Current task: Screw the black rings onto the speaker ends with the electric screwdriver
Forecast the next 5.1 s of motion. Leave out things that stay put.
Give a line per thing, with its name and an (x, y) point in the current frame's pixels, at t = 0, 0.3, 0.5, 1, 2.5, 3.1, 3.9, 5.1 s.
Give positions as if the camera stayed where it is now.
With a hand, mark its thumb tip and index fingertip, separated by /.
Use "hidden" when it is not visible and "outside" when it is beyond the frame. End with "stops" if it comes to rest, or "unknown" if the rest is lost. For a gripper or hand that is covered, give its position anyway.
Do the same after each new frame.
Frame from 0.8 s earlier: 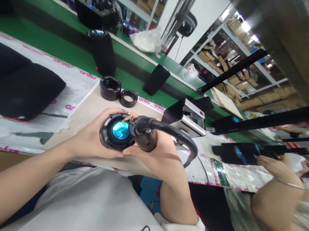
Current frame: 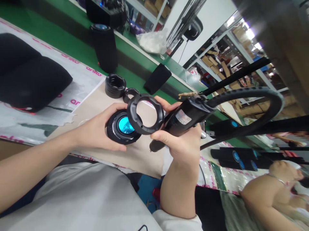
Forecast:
black electric screwdriver: (182, 119) (195, 122) (205, 124) (160, 126) (151, 135) (143, 161) (307, 163) hidden
black cylindrical speaker with blue end: (124, 126) (125, 127) (125, 127) (126, 127) (124, 131) (116, 150) (150, 131) (161, 134)
black plastic ring: (146, 114) (158, 111) (166, 109) (128, 127) (123, 132) (114, 158) (149, 131) (161, 134)
left hand: (129, 147)/(131, 108) (129, 148)/(131, 108) (128, 148)/(131, 107) (127, 149)/(133, 108) (126, 153)/(131, 115) (116, 184)/(122, 125) (152, 140)/(157, 116) (164, 147)/(168, 123)

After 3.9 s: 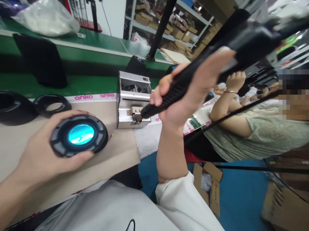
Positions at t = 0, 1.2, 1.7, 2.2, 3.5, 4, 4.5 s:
black electric screwdriver: (203, 71) hidden hidden (176, 68) hidden hidden (182, 69)
black cylindrical speaker with blue end: (81, 135) (94, 130) (95, 130) (92, 130) (93, 130) (95, 143) (94, 130)
black plastic ring: (79, 136) (93, 130) (93, 130) (90, 130) (91, 130) (93, 141) (93, 128)
left hand: (91, 143)/(81, 113) (106, 141)/(97, 112) (105, 139)/(97, 111) (101, 141)/(95, 112) (106, 143)/(100, 110) (107, 141)/(103, 113) (105, 143)/(94, 105)

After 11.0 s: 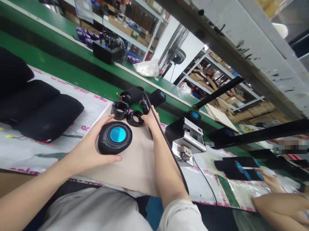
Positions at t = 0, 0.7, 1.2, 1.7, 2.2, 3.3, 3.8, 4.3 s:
black electric screwdriver: (146, 105) (139, 107) (127, 113) (158, 115) (170, 127) (134, 112) (137, 134) (143, 135)
black cylindrical speaker with blue end: (115, 137) (116, 137) (116, 140) (119, 141) (124, 138) (121, 139) (123, 142) (123, 143)
black plastic ring: (137, 117) (127, 131) (123, 139) (140, 130) (151, 140) (123, 138) (125, 143) (125, 144)
left hand: (120, 153)/(113, 116) (124, 148)/(108, 115) (124, 150)/(110, 124) (127, 153)/(111, 122) (128, 151)/(119, 114) (126, 157)/(128, 120) (127, 160)/(134, 132) (124, 166)/(128, 140)
right hand: (142, 112)/(147, 110) (138, 125)/(138, 114) (132, 128)/(128, 115) (148, 124)/(150, 112) (156, 133)/(161, 123) (137, 130)/(139, 120) (127, 160)/(131, 128) (126, 159)/(135, 132)

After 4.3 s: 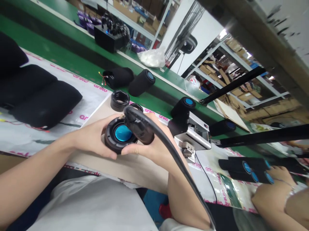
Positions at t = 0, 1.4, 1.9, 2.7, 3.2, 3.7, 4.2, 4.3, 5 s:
black electric screwdriver: (140, 126) (145, 135) (146, 136) (150, 135) (145, 139) (146, 134) (151, 136) (149, 138) (145, 134)
left hand: (119, 158)/(125, 132) (126, 169)/(127, 119) (117, 145)/(125, 118) (125, 156)/(125, 117) (121, 167)/(124, 114) (125, 157)/(125, 117) (125, 169)/(122, 113) (125, 169)/(123, 112) (124, 165)/(124, 116)
right hand: (120, 151)/(131, 122) (121, 157)/(134, 127) (120, 155)/(134, 125) (124, 157)/(136, 125) (122, 157)/(133, 126) (122, 154)/(135, 126) (120, 156)/(135, 124) (120, 157)/(135, 124) (123, 153)/(134, 126)

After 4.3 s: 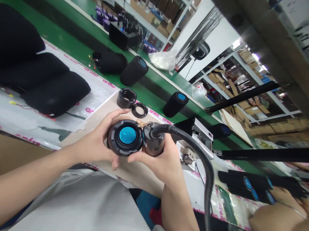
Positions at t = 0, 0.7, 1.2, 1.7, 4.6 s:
black electric screwdriver: (154, 139) (150, 135) (151, 134) (151, 140) (280, 146)
black cylindrical speaker with blue end: (126, 136) (126, 135) (126, 135) (126, 137) (170, 155)
black plastic ring: (126, 138) (125, 136) (125, 137) (125, 138) (169, 155)
left hand: (126, 168)/(131, 110) (126, 163)/(131, 115) (127, 161)/(131, 117) (128, 167)/(130, 116) (169, 170)/(178, 144)

